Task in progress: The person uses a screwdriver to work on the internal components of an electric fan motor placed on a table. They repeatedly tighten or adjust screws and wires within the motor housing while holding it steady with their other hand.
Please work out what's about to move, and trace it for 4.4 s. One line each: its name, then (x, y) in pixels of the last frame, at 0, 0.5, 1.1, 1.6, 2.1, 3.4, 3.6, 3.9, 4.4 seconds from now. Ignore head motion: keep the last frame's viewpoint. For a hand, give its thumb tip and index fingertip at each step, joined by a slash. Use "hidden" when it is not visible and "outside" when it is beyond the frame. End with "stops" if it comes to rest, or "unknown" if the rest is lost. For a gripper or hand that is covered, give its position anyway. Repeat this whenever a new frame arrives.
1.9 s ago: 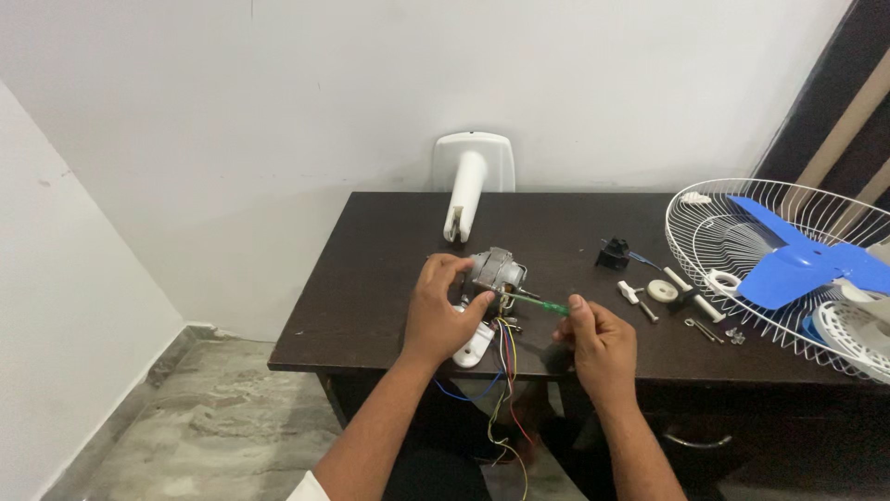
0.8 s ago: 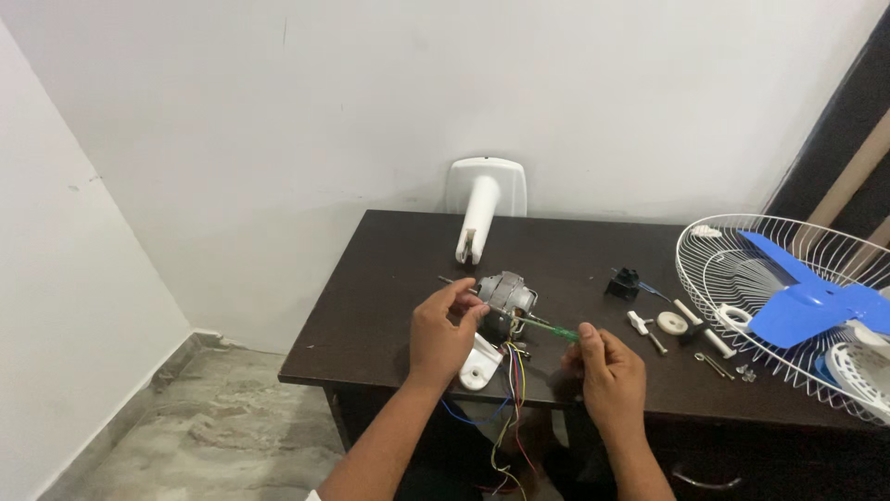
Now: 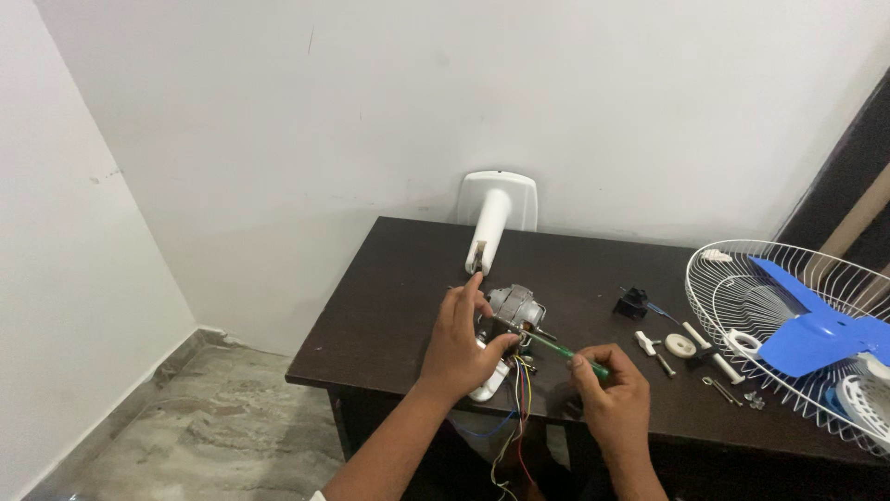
left hand: (516, 339)/(481, 275) (512, 339)/(484, 283) (511, 337)/(491, 292) (510, 336)/(496, 300) (510, 335)/(496, 302) (514, 336)/(520, 328) stops
right hand: (576, 357)/(577, 360) (563, 361)/(568, 361) (567, 353)/(569, 353) (564, 356)/(559, 356) (560, 359)/(561, 348) (559, 359)/(561, 338) (561, 357)/(562, 354) stops

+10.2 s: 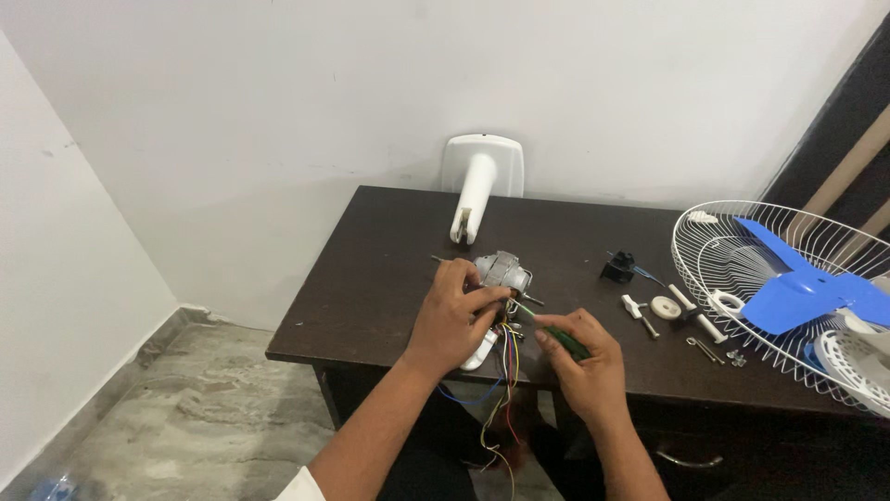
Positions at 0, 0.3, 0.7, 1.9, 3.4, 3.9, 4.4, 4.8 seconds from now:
right hand: (541, 334)/(539, 319) (545, 323)/(544, 317) (546, 324)/(544, 319) (558, 318)/(542, 320) (548, 325)/(544, 325) (550, 322)/(539, 314) (543, 331)/(551, 320) (560, 317)/(556, 319)

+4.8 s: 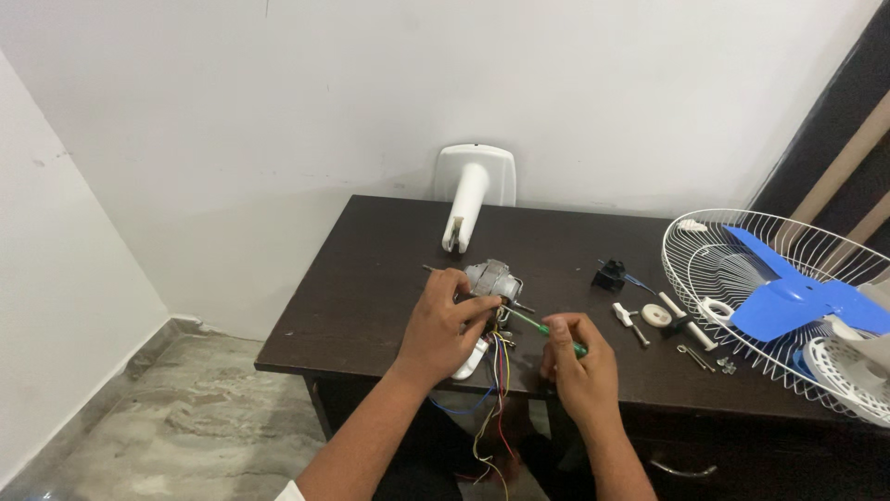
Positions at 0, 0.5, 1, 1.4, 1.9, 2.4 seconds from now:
green-handled screwdriver: (545, 330) (544, 334) (540, 331) (569, 319) (538, 319) hidden
left hand: (490, 316)/(498, 304) (493, 316)/(501, 304) (492, 316)/(499, 301) (491, 316)/(498, 303) (489, 312)/(475, 277) (478, 306)/(471, 269)
right hand: (549, 325)/(545, 327) (542, 326)/(537, 330) (533, 334)/(535, 327) (571, 318)/(566, 311) (550, 307)/(547, 305) (501, 299)/(511, 309)

